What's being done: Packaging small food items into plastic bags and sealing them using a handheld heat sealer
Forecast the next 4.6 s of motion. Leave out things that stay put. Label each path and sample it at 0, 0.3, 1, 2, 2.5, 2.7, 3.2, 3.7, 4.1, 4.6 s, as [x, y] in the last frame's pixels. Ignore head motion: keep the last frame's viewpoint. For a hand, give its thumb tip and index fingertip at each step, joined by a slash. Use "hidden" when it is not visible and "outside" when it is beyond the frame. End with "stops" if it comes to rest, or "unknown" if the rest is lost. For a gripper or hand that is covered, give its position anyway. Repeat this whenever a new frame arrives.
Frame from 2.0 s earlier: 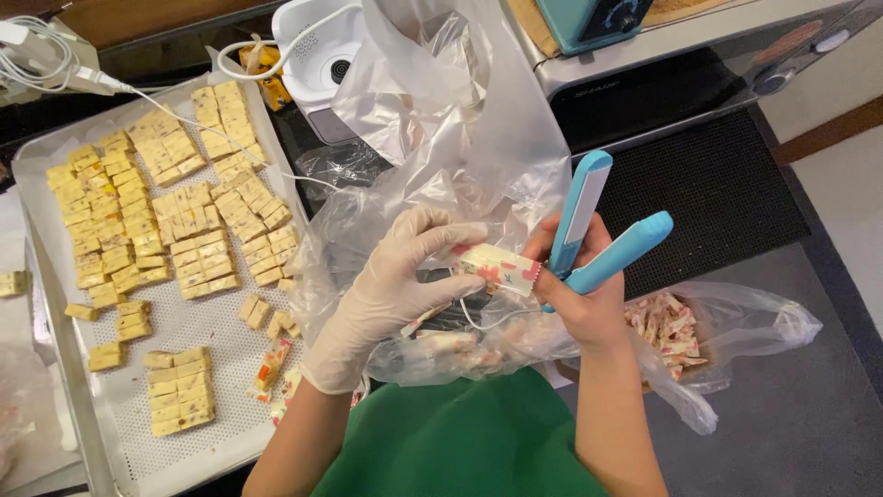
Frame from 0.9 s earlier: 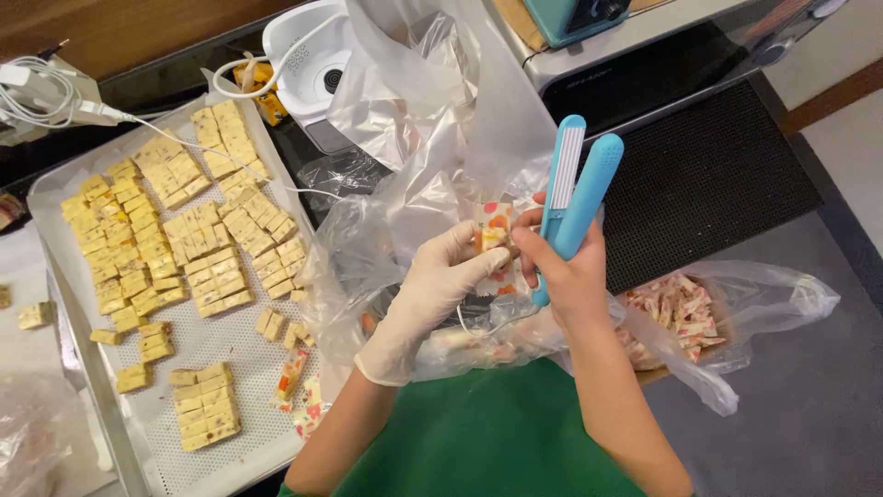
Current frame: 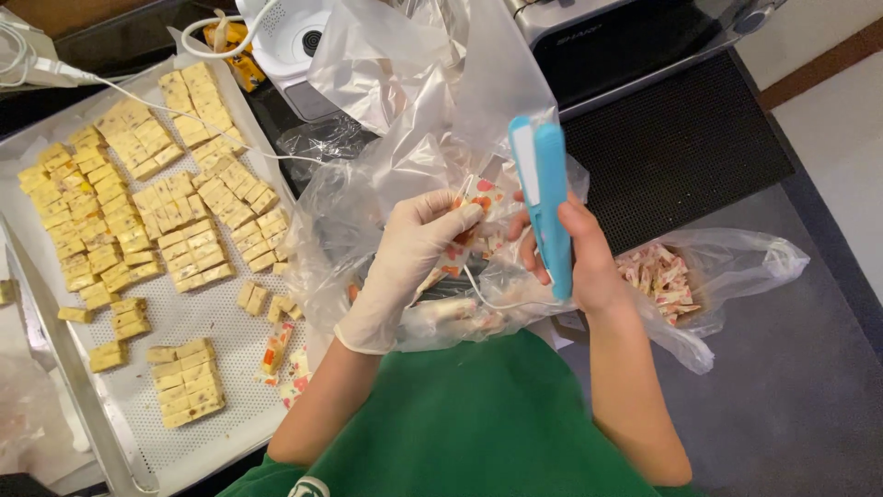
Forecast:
blue handheld heat sealer: [546, 204] [525, 229] [529, 243] [566, 272] [550, 264] [548, 262] [666, 280] [739, 333] [746, 323] [738, 307]
nougat in floral wrapper: [472, 214] [472, 223] [489, 239] [518, 242] [504, 244] [502, 241] [657, 232] [744, 304] [749, 297] hidden
nougat in floral wrapper: hidden hidden hidden hidden hidden hidden hidden [428, 272] [447, 253] [455, 240]
left hand: [482, 212]/[479, 217] [484, 233]/[479, 239] [499, 246]/[498, 240] [493, 253]/[493, 222] [481, 253]/[480, 222] [476, 253]/[475, 223] [463, 292]/[458, 274] [414, 294]/[412, 273] [438, 275]/[459, 258] [454, 249]/[468, 235]
right hand: [552, 202]/[516, 198] [538, 219]/[508, 231] [542, 237]/[521, 248] [585, 252]/[542, 260] [567, 249]/[535, 262] [563, 248]/[536, 263] [696, 276]/[653, 268] [774, 342]/[731, 323] [778, 334]/[738, 316] [766, 313]/[716, 293]

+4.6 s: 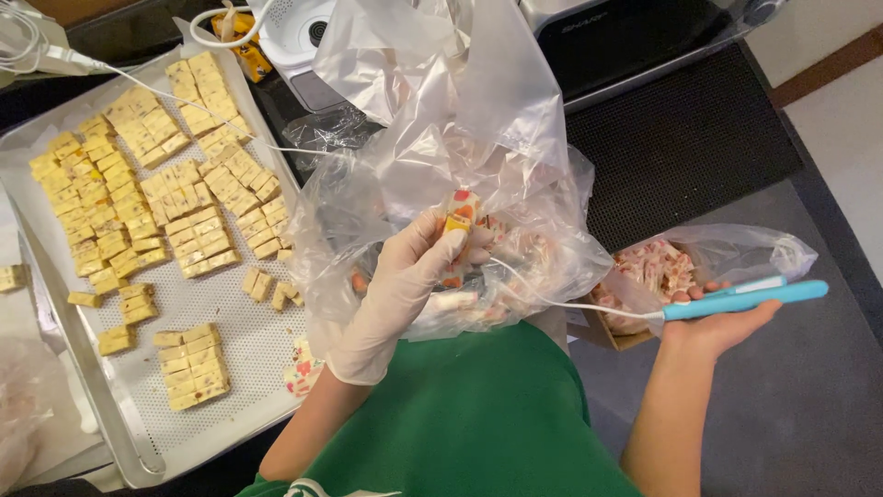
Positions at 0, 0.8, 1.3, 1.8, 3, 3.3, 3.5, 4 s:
blue handheld heat sealer: [745, 298] [503, 219] [509, 227] [537, 209] [523, 241] [511, 236] stops
nougat in floral wrapper: [459, 224] [452, 239] [476, 252] [480, 230] [472, 224] [472, 227] [473, 228] [479, 230]
left hand: [458, 232]/[473, 219] [485, 258]/[476, 223] [502, 274]/[494, 257] [502, 246]/[488, 254] [484, 235]/[478, 232] [491, 237]/[484, 242] [492, 240]/[485, 243] [499, 244]/[488, 248]
right hand: [773, 304]/[723, 285] [497, 253]/[480, 215] [487, 272]/[489, 245] [501, 252]/[526, 204] [533, 237]/[502, 226] [518, 236]/[496, 227] stops

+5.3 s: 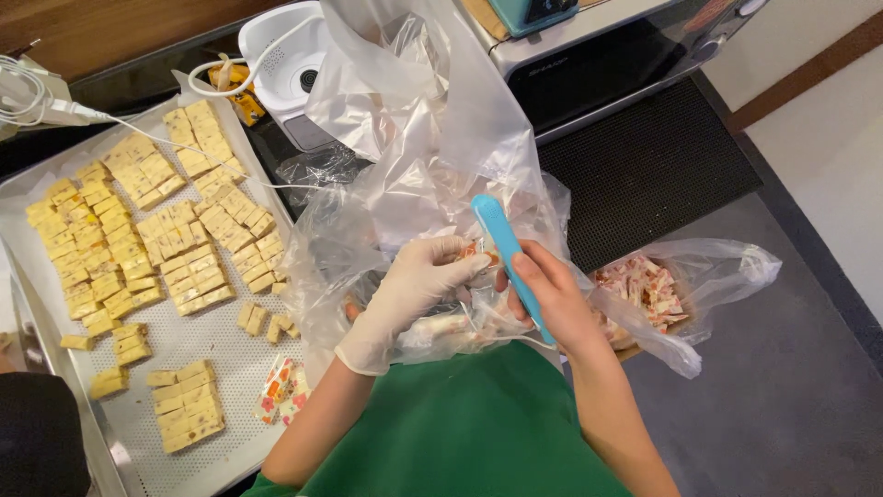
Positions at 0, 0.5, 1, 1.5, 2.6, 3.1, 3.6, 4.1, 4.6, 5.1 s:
blue handheld heat sealer: [513, 266] [511, 268] [616, 276] [701, 302] [518, 265] [544, 253] [560, 250] [514, 258] [498, 262] [527, 235]
nougat in floral wrapper: [476, 254] [473, 249] [594, 220] hidden hidden hidden hidden hidden hidden hidden
nougat in floral wrapper: hidden hidden hidden hidden [466, 274] [463, 249] [474, 263] [471, 275] [467, 287] [471, 266]
left hand: [486, 261]/[484, 258] [482, 253]/[474, 260] [473, 259]/[465, 251] [452, 274]/[435, 272] [454, 256]/[471, 230] [481, 249]/[480, 250] [487, 272]/[477, 287] [493, 300]/[484, 285] [499, 307]/[497, 294] [493, 282]/[480, 280]
right hand: [516, 253]/[496, 252] [517, 264]/[500, 257] [627, 262]/[609, 262] [734, 295]/[685, 297] [479, 297]/[505, 257] [509, 272]/[533, 232] [518, 282]/[528, 236] [501, 292]/[505, 250] [484, 301]/[490, 265] [497, 275]/[520, 232]

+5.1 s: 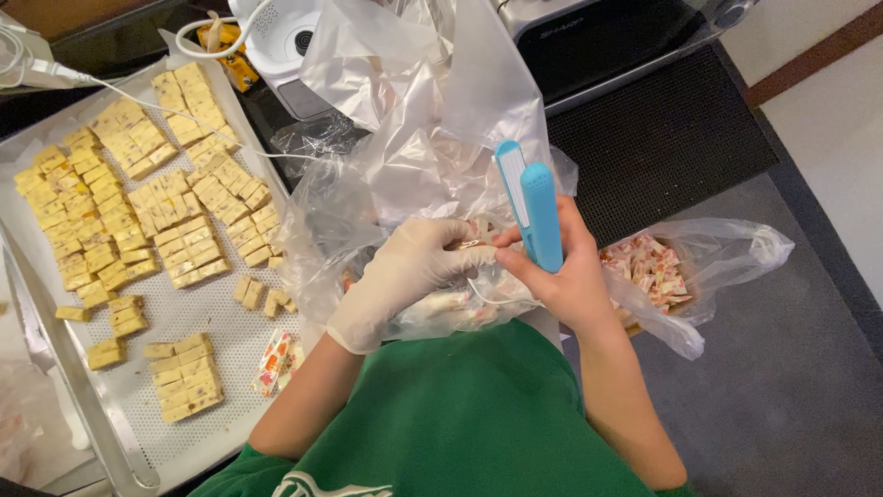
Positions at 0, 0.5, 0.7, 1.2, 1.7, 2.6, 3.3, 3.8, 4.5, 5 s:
blue handheld heat sealer: [533, 210] [516, 236] [516, 237] [517, 242] [514, 238] [668, 244] [722, 316] [747, 268] [565, 240] [533, 254]
nougat in floral wrapper: [472, 242] [474, 226] [476, 224] [471, 223] [475, 232] [651, 197] [725, 294] hidden hidden hidden
nougat in floral wrapper: hidden hidden hidden hidden hidden hidden hidden [446, 263] [493, 246] [494, 251]
left hand: [495, 258]/[481, 256] [490, 229]/[475, 246] [490, 225]/[479, 245] [480, 233]/[484, 241] [485, 243]/[487, 249] [461, 248]/[453, 252] [444, 243]/[458, 232] [435, 275]/[437, 273] [506, 266]/[501, 249] [507, 260]/[506, 268]
right hand: [499, 251]/[525, 206] [529, 230]/[496, 222] [525, 229]/[497, 222] [523, 234]/[498, 236] [518, 238]/[499, 234] [682, 232]/[662, 228] [748, 314]/[720, 307] [771, 271]/[727, 256] [585, 253]/[541, 220] [556, 265]/[511, 246]

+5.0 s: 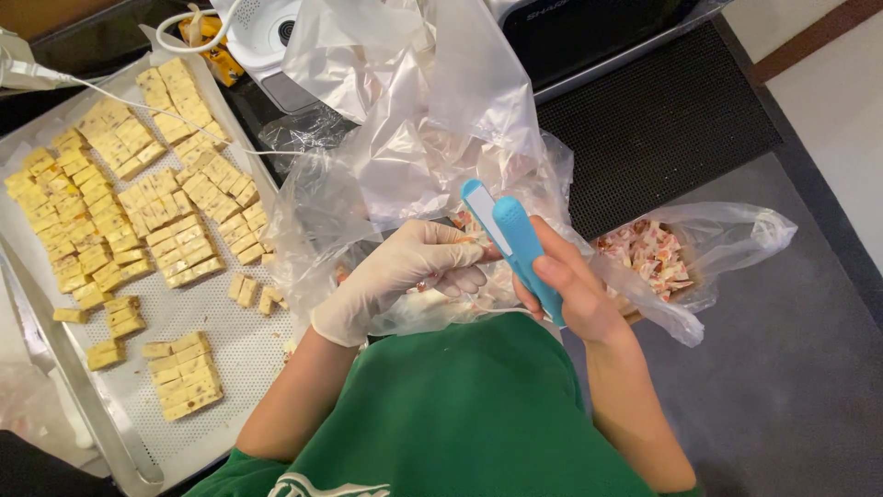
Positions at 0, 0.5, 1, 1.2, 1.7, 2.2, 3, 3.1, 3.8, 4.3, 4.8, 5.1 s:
blue handheld heat sealer: [515, 248] [536, 233] [562, 213] [572, 202] [564, 177] [544, 179] [510, 212] [506, 215] [518, 224] [528, 238] [662, 254] [721, 291]
nougat in floral wrapper: [476, 246] [491, 251] [485, 251] [490, 237] [481, 205] [470, 194] [461, 203] [460, 206] [472, 205] [483, 207] [651, 211] [722, 269]
left hand: [490, 254]/[491, 262] [495, 253]/[496, 264] [496, 280]/[496, 268] [498, 255]/[499, 249] [490, 211]/[489, 219] [470, 193]/[473, 205] [481, 214]/[477, 219] [483, 218]/[477, 223] [488, 219]/[483, 224] [504, 217]/[496, 231] [475, 232]/[472, 221] [438, 247]/[428, 246]
right hand: [536, 260]/[493, 240] [550, 252]/[520, 216] [507, 261]/[527, 198] [508, 244]/[538, 179] [503, 211]/[529, 179] [539, 187]/[523, 165] [516, 209]/[494, 210] [514, 211]/[492, 211] [523, 214]/[499, 216] [533, 220]/[508, 225] [685, 242]/[651, 238] [753, 284]/[716, 277]

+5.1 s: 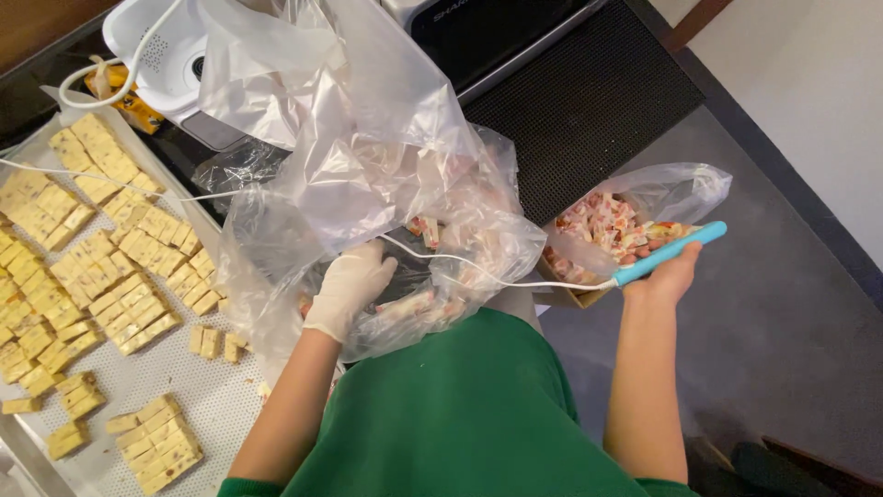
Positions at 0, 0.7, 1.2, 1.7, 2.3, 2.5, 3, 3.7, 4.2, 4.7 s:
blue handheld heat sealer: [671, 253] [666, 204] [620, 160] [503, 207] [506, 209] [506, 214] [481, 222] [464, 244] [457, 249] [461, 254]
nougat in floral wrapper: hidden hidden [372, 270] [407, 231] [412, 219] [415, 219] [398, 217] [405, 234] [408, 244] [413, 243]
left hand: [395, 262]/[386, 263] [417, 254]/[419, 234] [377, 289]/[389, 267] [408, 247]/[423, 213] [422, 242]/[407, 197] [417, 244]/[404, 198] [409, 228]/[414, 220] [417, 242]/[419, 252] [427, 258]/[429, 261] [433, 253]/[433, 268]
right hand: [698, 241]/[664, 240] [696, 196]/[645, 188] [637, 162]/[592, 142] [524, 213]/[475, 190] [525, 212]/[472, 188] [525, 216]/[473, 195] [496, 219]/[453, 204] [473, 228]/[440, 227] [463, 238]/[442, 243] [464, 238]/[443, 247]

